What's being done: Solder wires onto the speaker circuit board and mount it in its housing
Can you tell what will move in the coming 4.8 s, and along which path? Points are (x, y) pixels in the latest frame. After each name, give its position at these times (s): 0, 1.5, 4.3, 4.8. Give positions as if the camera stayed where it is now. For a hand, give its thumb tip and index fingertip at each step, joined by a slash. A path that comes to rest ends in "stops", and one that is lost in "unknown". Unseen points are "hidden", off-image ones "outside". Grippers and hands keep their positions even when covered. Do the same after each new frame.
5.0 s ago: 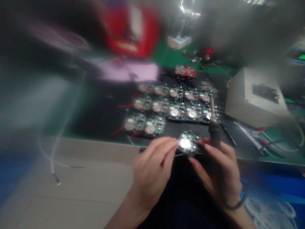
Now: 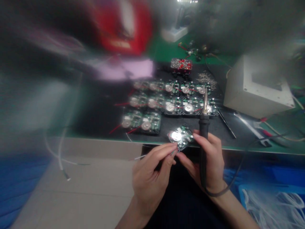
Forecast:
left hand: (170, 154)/(176, 147) (169, 150)/(172, 143) (180, 151)/(179, 151) (179, 150)/(179, 151)

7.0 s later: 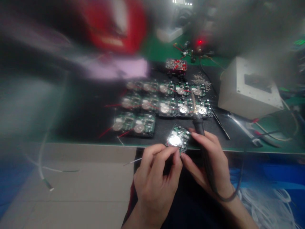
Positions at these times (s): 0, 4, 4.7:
black-handled soldering iron: (200, 131) (243, 139) (228, 144)
left hand: (175, 154)/(176, 149) (175, 152)/(177, 149) (182, 156)/(185, 155)
right hand: (186, 155)/(193, 135) (256, 178)/(263, 158) (201, 171)/(215, 165)

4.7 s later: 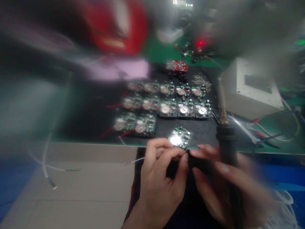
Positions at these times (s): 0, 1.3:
black-handled soldering iron: (228, 143) (209, 134)
left hand: (182, 156)/(185, 154) (177, 152)/(180, 149)
right hand: (201, 170)/(214, 164) (191, 151)/(201, 135)

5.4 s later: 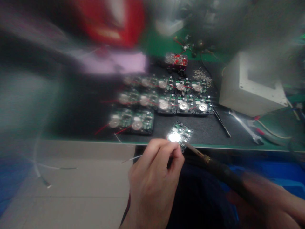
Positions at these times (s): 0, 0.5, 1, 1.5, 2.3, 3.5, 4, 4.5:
green speaker circuit board: (180, 136) (179, 136) (177, 136) (183, 149) (187, 153) (184, 159) (189, 161) (196, 163)
black-handled soldering iron: hidden hidden hidden (209, 137) (218, 141) (218, 147) (228, 150) (239, 153)
left hand: (176, 148)/(179, 148) (176, 149)/(178, 147) (167, 147)/(169, 146) (167, 155)/(171, 155) (172, 157)/(173, 157) unknown

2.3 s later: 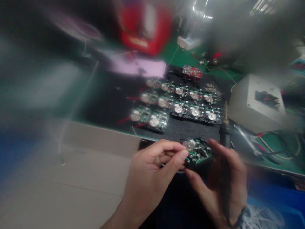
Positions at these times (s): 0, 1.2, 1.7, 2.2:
green speaker circuit board: (197, 152) (193, 157) (199, 159) (205, 161)
black-handled soldering iron: (225, 145) (224, 151) (233, 154) (242, 158)
right hand: (187, 169)/(218, 146) (197, 170)/(210, 166) unknown

